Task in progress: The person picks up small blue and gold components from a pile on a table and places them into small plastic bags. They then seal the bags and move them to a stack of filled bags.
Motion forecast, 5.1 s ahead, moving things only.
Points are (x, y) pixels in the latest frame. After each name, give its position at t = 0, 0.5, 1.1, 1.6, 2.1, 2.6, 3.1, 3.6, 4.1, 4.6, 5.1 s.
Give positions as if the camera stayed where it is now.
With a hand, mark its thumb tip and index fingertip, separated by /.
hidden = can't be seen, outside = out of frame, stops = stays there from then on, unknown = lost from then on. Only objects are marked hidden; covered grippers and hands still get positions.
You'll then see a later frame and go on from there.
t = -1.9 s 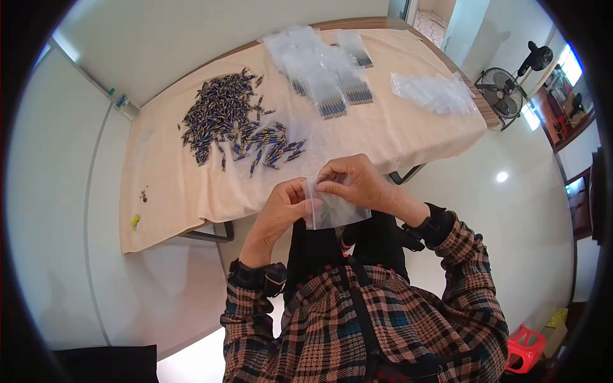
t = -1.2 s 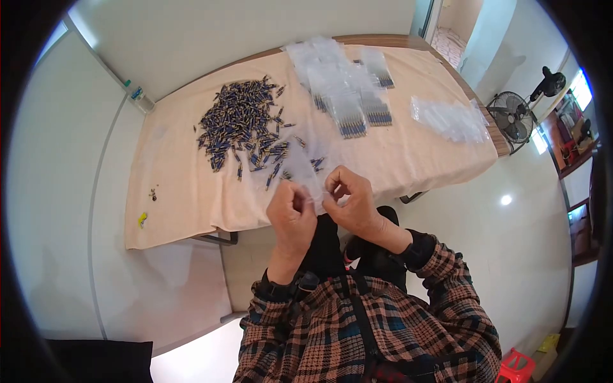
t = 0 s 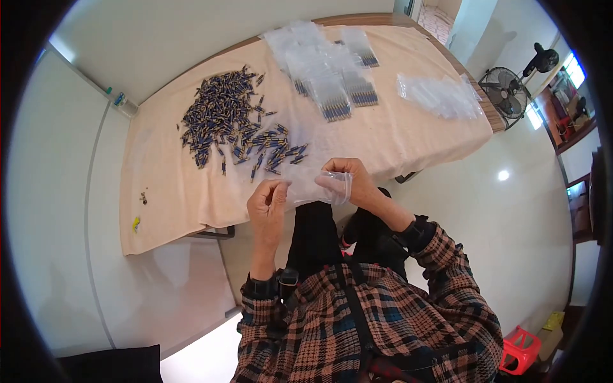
small clear zip bag: (314, 186) (317, 178) (329, 164) (344, 152) (346, 145) stops
small heap of blue and gold components: (276, 149) (276, 149) (276, 149) (276, 149) (263, 143) (240, 149) (247, 145) (239, 143) (229, 156) (253, 152) (255, 155)
left hand: (285, 184)/(286, 184) (285, 183)/(289, 188) (297, 163)/(302, 166) (303, 177)/(306, 166) (257, 156)/(260, 143) (283, 151)/(288, 145) (229, 146)/(223, 145) (231, 153)/(222, 145) (237, 157)/(228, 140) (259, 157)/(257, 140) (241, 133)/(238, 119)
right hand: (318, 181)/(322, 182) (334, 164)/(333, 164) (348, 158)/(352, 167) (374, 134)/(371, 144) (369, 138)/(367, 139) (372, 140)/(369, 136) (332, 122)/(326, 108) (226, 115)/(218, 105) (248, 151)/(240, 145) (272, 141)/(258, 131) (252, 133)/(245, 123)

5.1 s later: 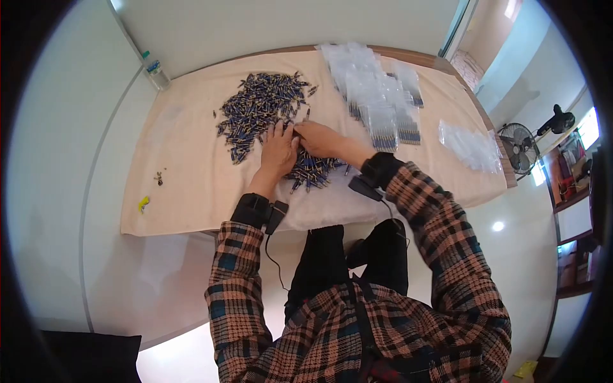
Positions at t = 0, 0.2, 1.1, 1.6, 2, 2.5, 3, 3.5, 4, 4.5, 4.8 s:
small heap of blue and gold components: (310, 167) (315, 170) (323, 157) (340, 175) (339, 171) (343, 176) (330, 170) (320, 172) (322, 175) (329, 175) (340, 181)
left hand: (290, 139)/(290, 124) (306, 158)/(308, 140) (304, 152)/(302, 144) (319, 178)/(324, 161) (316, 165)/(316, 153) (309, 176)/(313, 165) (308, 174)/(307, 167) (308, 175)/(308, 170) (308, 176)/(308, 170) (307, 173)/(309, 168) (315, 162)/(316, 155)
right hand: (300, 142)/(295, 131) (318, 168)/(309, 154) (318, 148)/(313, 138) (336, 178)/(331, 165) (333, 165)/(329, 157) (351, 172)/(345, 163) (327, 174)/(340, 171) (323, 178)/(329, 168) (328, 175)/(333, 168) (333, 158)/(335, 166) (331, 158)/(333, 171)

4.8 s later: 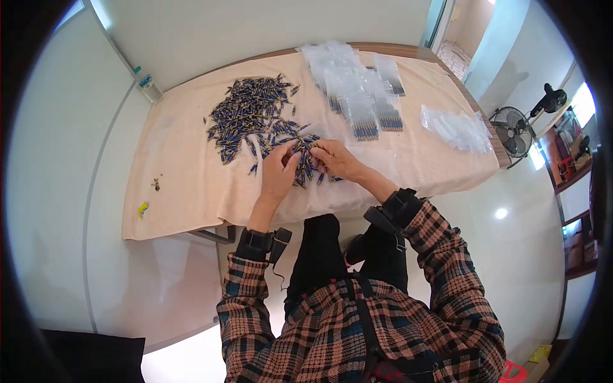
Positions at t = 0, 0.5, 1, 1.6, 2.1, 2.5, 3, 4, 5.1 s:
small bunch of blue and gold components: hidden hidden hidden hidden (301, 155) (304, 162) (301, 169) (346, 180) (390, 198)
left hand: (296, 154)/(297, 147) (294, 146)/(296, 147) (289, 151)/(289, 153) (288, 147)/(290, 151) (298, 156)/(298, 152) (302, 161)/(304, 159) (293, 166)/(295, 167) (340, 180)/(341, 180) (384, 195)/(384, 198)
right hand: (311, 149)/(314, 161) (309, 148)/(305, 159) (308, 152)/(303, 150) (308, 148)/(303, 147) (307, 155)/(302, 154) (307, 163)/(305, 162) (323, 154)/(319, 156) (359, 182)/(354, 176) (401, 196)/(398, 191)

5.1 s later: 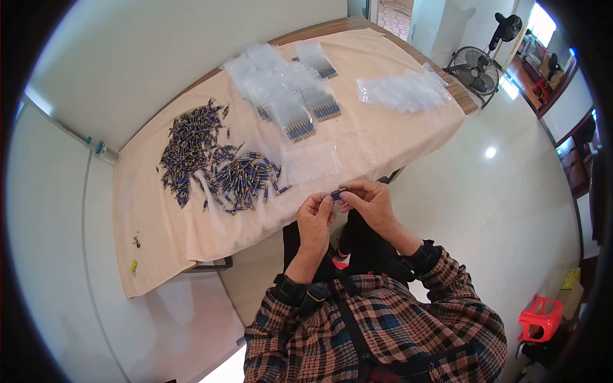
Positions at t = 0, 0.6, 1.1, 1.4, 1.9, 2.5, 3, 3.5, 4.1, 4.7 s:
small bunch of blue and gold components: (337, 194) (358, 149) (343, 150) (336, 155) (332, 157) stops
left hand: (328, 195)/(330, 197) (309, 187)/(304, 176) (311, 188)/(309, 177) stops
right hand: (346, 191)/(342, 186) (364, 142)/(362, 142) (351, 145)/(348, 145) (344, 153)/(342, 152) (340, 153)/(339, 150) (344, 157)/(341, 153) (341, 152)/(338, 146) (345, 155)/(344, 153) (289, 191)/(284, 186) (279, 188)/(273, 184)

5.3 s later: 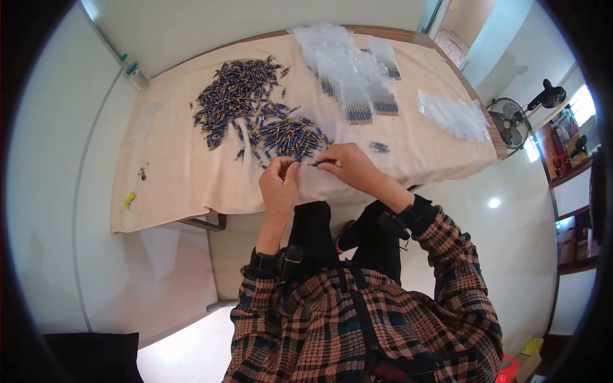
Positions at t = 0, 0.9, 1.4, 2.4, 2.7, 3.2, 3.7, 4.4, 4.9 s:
small bunch of blue and gold components: (314, 164) (348, 171) (357, 164) (349, 176) (351, 182) (377, 182) (388, 182) (407, 154) (395, 155)
left hand: (295, 164)/(293, 164) (341, 172)/(340, 173) (340, 171)/(341, 169) (340, 174)/(345, 176) (341, 177)/(346, 178) (369, 179)/(371, 179) (379, 180)/(379, 179) (361, 174)/(363, 164) (362, 175)/(363, 167)
right hand: (321, 166)/(320, 162) (351, 171)/(347, 162) (365, 163)/(361, 155) (354, 181)/(354, 173) (355, 184)/(352, 178) (384, 184)/(380, 177) (393, 182)/(389, 179) (413, 151)/(410, 151) (400, 151)/(398, 153)

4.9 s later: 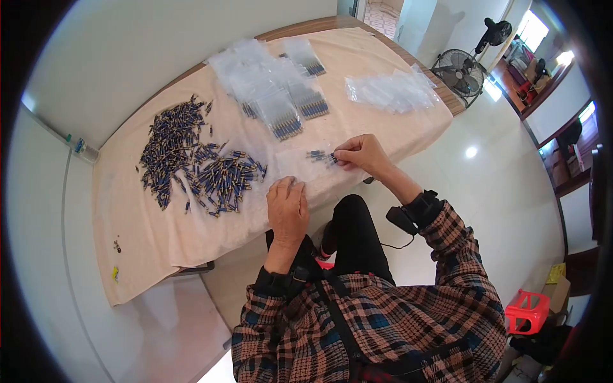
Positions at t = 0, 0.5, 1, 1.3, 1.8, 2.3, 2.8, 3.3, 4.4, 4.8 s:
small clear zip bag: (305, 163) (305, 165) (302, 163) (304, 164) (301, 165) (294, 169) stops
small bunch of blue and gold components: (331, 159) (323, 164) (320, 163) (320, 163) (318, 164) (315, 165) (310, 167) (306, 169) hidden hidden
small heap of blue and gold components: (227, 180) (227, 180) (227, 180) (227, 180) (227, 180) (227, 180) (216, 187) (232, 184) (234, 181) (239, 183)
left hand: (302, 192)/(301, 184) (300, 195)/(301, 184) (300, 194)/(301, 185) (302, 196)/(302, 186) (300, 196)/(299, 185) (283, 208)/(282, 199) (234, 229)/(232, 224) (235, 229)/(232, 223) (237, 198)/(223, 186) (228, 193)/(218, 181)
right hand: (336, 153)/(336, 154) (334, 164)/(332, 157) (332, 163)/(330, 155) (332, 164)/(331, 156) (334, 159)/(332, 154) (272, 168)/(270, 157) (216, 200)/(196, 175) (234, 183)/(223, 179) (241, 184)/(225, 168) (243, 180)/(235, 173)

